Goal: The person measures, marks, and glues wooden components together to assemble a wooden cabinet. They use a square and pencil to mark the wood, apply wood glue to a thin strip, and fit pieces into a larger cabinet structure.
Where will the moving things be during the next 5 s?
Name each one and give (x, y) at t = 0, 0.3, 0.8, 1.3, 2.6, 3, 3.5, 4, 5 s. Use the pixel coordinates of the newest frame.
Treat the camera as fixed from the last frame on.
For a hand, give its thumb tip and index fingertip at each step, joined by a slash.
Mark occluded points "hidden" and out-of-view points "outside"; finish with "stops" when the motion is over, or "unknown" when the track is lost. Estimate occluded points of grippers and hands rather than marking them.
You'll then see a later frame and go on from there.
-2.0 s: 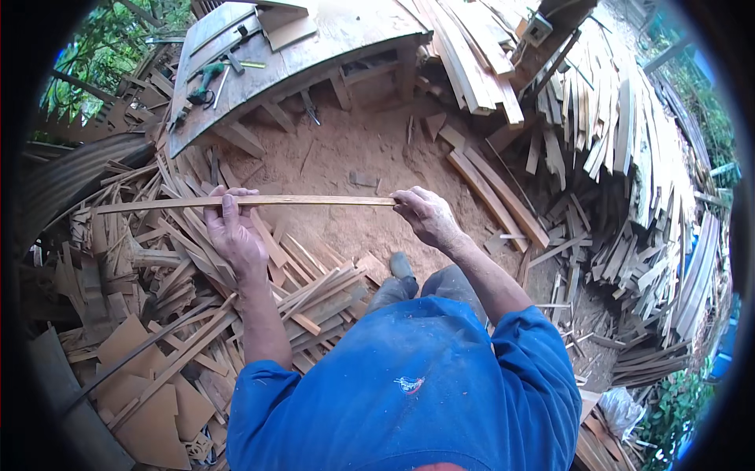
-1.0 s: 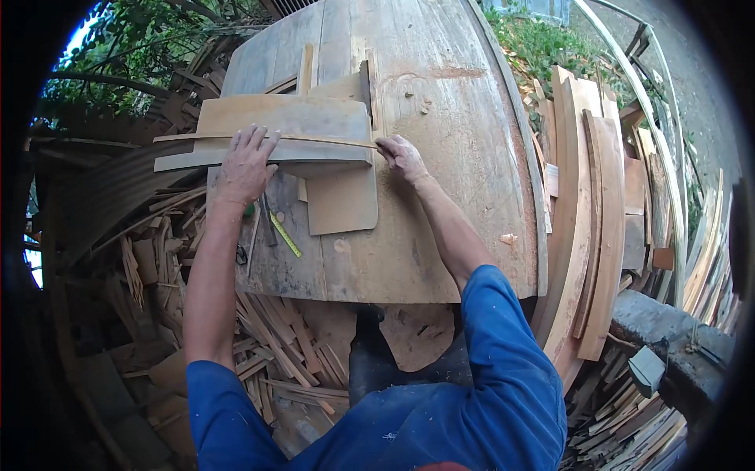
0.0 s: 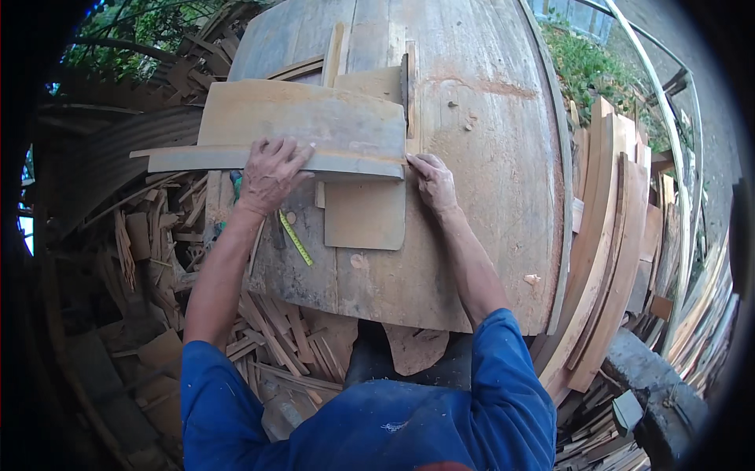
long thin wooden strip: (281, 148) (310, 147) (326, 145) (287, 144) (291, 145) (281, 146) (271, 142) (283, 132) (294, 82)
wooden saw sled with fence: (307, 139) (314, 137) (309, 129) (306, 133) (311, 132) (308, 134) (306, 127) (309, 125) (316, 79)
left hand: (308, 177)/(310, 146) (305, 173)/(312, 140) (282, 156)/(288, 127) (293, 172)/(301, 140) (281, 158)/(279, 125) (157, 144)/(162, 141) (168, 133)/(171, 135) (167, 125)/(177, 127) (184, 73)/(191, 76)
right hand: (418, 170)/(411, 156) (478, 232)/(478, 213) (596, 425)/(613, 437) (616, 423)/(631, 433) (321, 171)/(323, 143) (314, 176)/(320, 145) (322, 170)/(328, 140) (320, 160)/(325, 131) (322, 108)/(330, 82)

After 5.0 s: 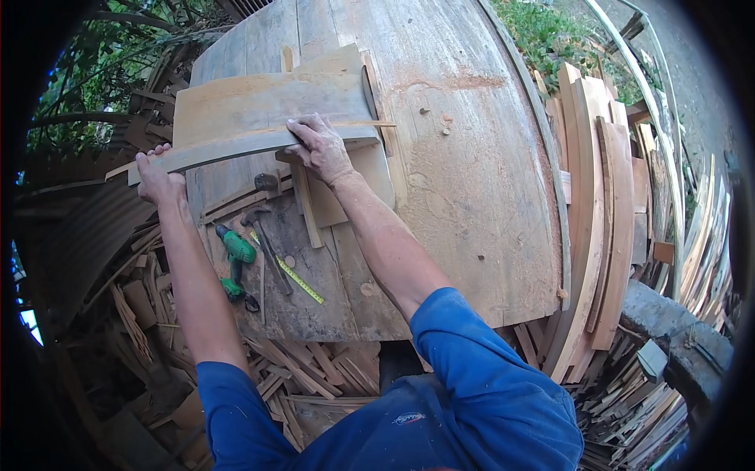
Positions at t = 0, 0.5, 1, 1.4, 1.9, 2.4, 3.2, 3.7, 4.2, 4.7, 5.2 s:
long thin wooden strip: (254, 132) (253, 119) (239, 113) (241, 129) (255, 175) (266, 174) (264, 156) (260, 127) (260, 115) (248, 112) (257, 177)
wooden saw sled with fence: (274, 118) (274, 106) (270, 97) (273, 111) (279, 154) (283, 155) (282, 137) (277, 111) (276, 100) (274, 96) (283, 155)
left hand: (140, 154)/(148, 154) (142, 139)/(149, 140) (145, 128)/(151, 130) (145, 145)/(151, 148) (141, 194)/(147, 194) (151, 195)/(153, 194) (151, 177)/(155, 172) (152, 145)/(157, 145) (155, 133)/(159, 133) (154, 129)/(158, 129) (158, 198)/(161, 195)
right hand: (289, 152)/(290, 123) (287, 137)/(289, 111) (286, 127)/(289, 100) (291, 149)/(293, 121) (297, 197)/(294, 166) (300, 197)/(305, 166) (302, 175)/(303, 148) (298, 146)/(299, 121) (295, 132)/(297, 107) (292, 130)/(295, 106) (309, 197)/(309, 168)

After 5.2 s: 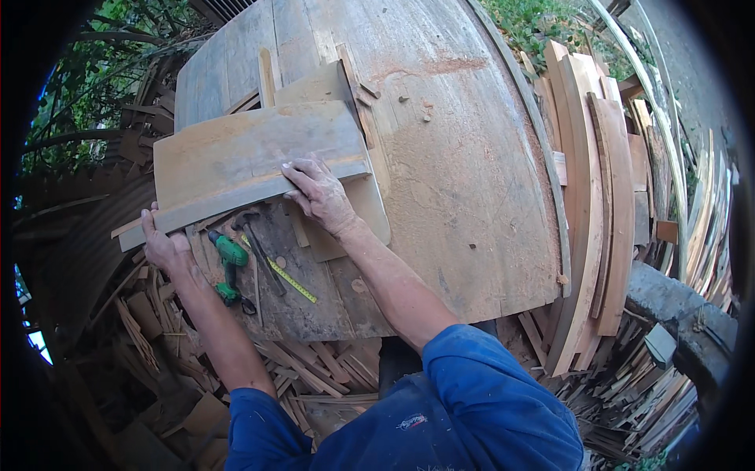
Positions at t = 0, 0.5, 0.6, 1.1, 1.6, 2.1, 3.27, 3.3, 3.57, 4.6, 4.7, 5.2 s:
long thin wooden strip: (238, 181) (248, 183) (248, 183) (258, 179) (262, 176) (265, 177) (265, 175) (264, 176) (260, 181) (247, 151) (248, 148) (243, 138)
wooden saw sled with fence: (262, 158) (262, 162) (262, 162) (265, 160) (265, 157) (267, 158) (268, 157) (266, 158) (262, 162) (256, 134) (255, 130) (253, 123)
left hand: (146, 210)/(149, 207) (149, 209)/(152, 209) (151, 208)/(153, 206) (144, 211)/(144, 210) (140, 212)/(141, 213) (140, 213)/(140, 210) (136, 212)/(141, 209) (137, 211)/(142, 207) (141, 212)/(145, 210) (154, 170)/(159, 178) (156, 166)/(160, 176) (155, 156)/(160, 165)
right hand: (290, 197)/(287, 168) (292, 200)/(296, 168) (293, 201)/(299, 167) (293, 200)/(307, 165) (295, 198)/(311, 160) (298, 197)/(314, 160) (309, 195)/(313, 161) (311, 194)/(314, 161) (310, 192)/(313, 162) (301, 161)/(305, 132) (302, 158)/(306, 130) (301, 147)/(303, 119)

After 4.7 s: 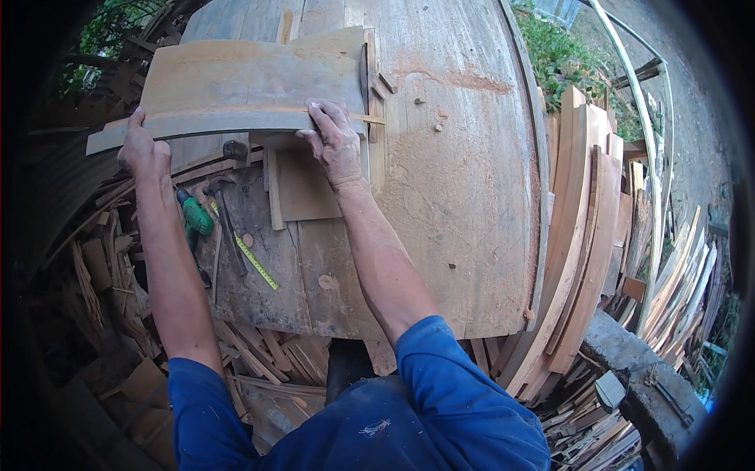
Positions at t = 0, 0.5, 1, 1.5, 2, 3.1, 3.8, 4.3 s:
long thin wooden strip: (244, 110) (242, 98) (243, 93) (244, 88) (245, 85) (245, 80) (238, 78) (238, 76)
wooden saw sled with fence: (257, 92) (257, 83) (257, 77) (257, 73) (257, 70) (258, 65) stops
left hand: (141, 107)/(143, 119) (143, 96)/(145, 107) (146, 90)/(144, 104) (147, 86)/(147, 102) (148, 81)/(146, 94) (150, 73)/(147, 90) stops
right hand: (300, 135)/(312, 106) (302, 123)/(313, 93) (300, 118)/(312, 89) (299, 114)/(312, 85) (299, 109)/(311, 83) (299, 104)/(312, 79) stops

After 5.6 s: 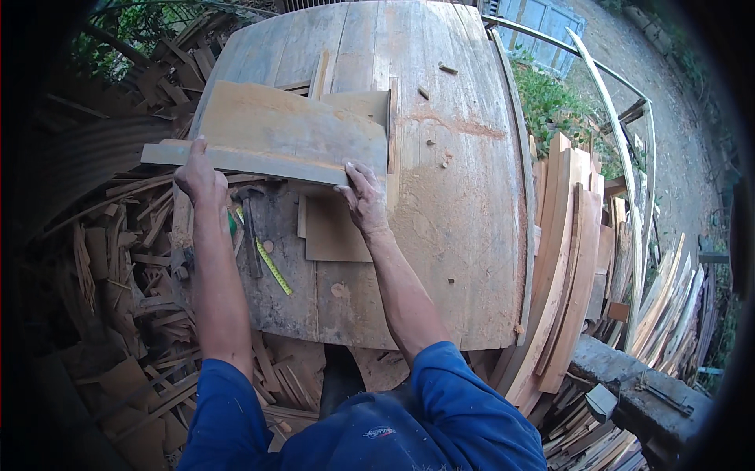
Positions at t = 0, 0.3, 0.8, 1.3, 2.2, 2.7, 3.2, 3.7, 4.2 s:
long thin wooden strip: (271, 157) (261, 161) (254, 161) (255, 159) (227, 299) (325, 226) (344, 239) (344, 231) (328, 317)
wooden saw sled with fence: (293, 141) (280, 149) (263, 156) (271, 150) (288, 159) (301, 153) (328, 173) (328, 158) (287, 170)
left hand: (202, 134)/(201, 142) (196, 146)/(195, 148) (187, 147)/(187, 143) (241, 164)/(238, 152) (199, 271)/(208, 244) (325, 214)/(330, 203) (317, 201)/(334, 186) (325, 196)/(335, 184) (304, 308)/(309, 290)
right hand: (338, 186)/(348, 164) (342, 197)/(350, 170) (345, 198)/(349, 170) (346, 197)/(350, 170) (343, 188)/(337, 169) (344, 184)/(338, 163) (543, 356)/(545, 349) (580, 411)/(583, 402) (453, 359)/(459, 329)

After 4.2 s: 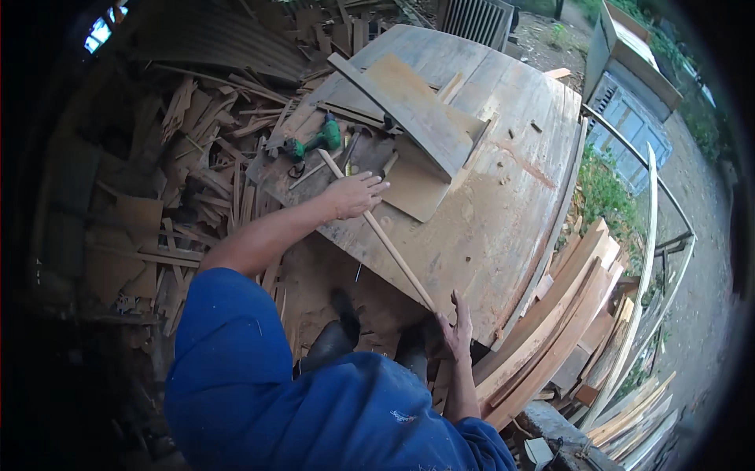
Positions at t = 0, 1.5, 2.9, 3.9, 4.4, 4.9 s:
long thin wooden strip: (375, 224) outside (139, 412) (118, 349) (114, 348) (95, 331)
left hand: (365, 206)/(375, 198) outside (135, 413)/(138, 411) (124, 401)/(126, 402) (127, 399)/(129, 400) (105, 374)/(107, 375)
right hand: (440, 314)/(458, 292) (212, 453)/(225, 460) (142, 404)/(142, 401) (121, 357)/(123, 355) (114, 353)/(116, 350) (94, 333)/(97, 331)

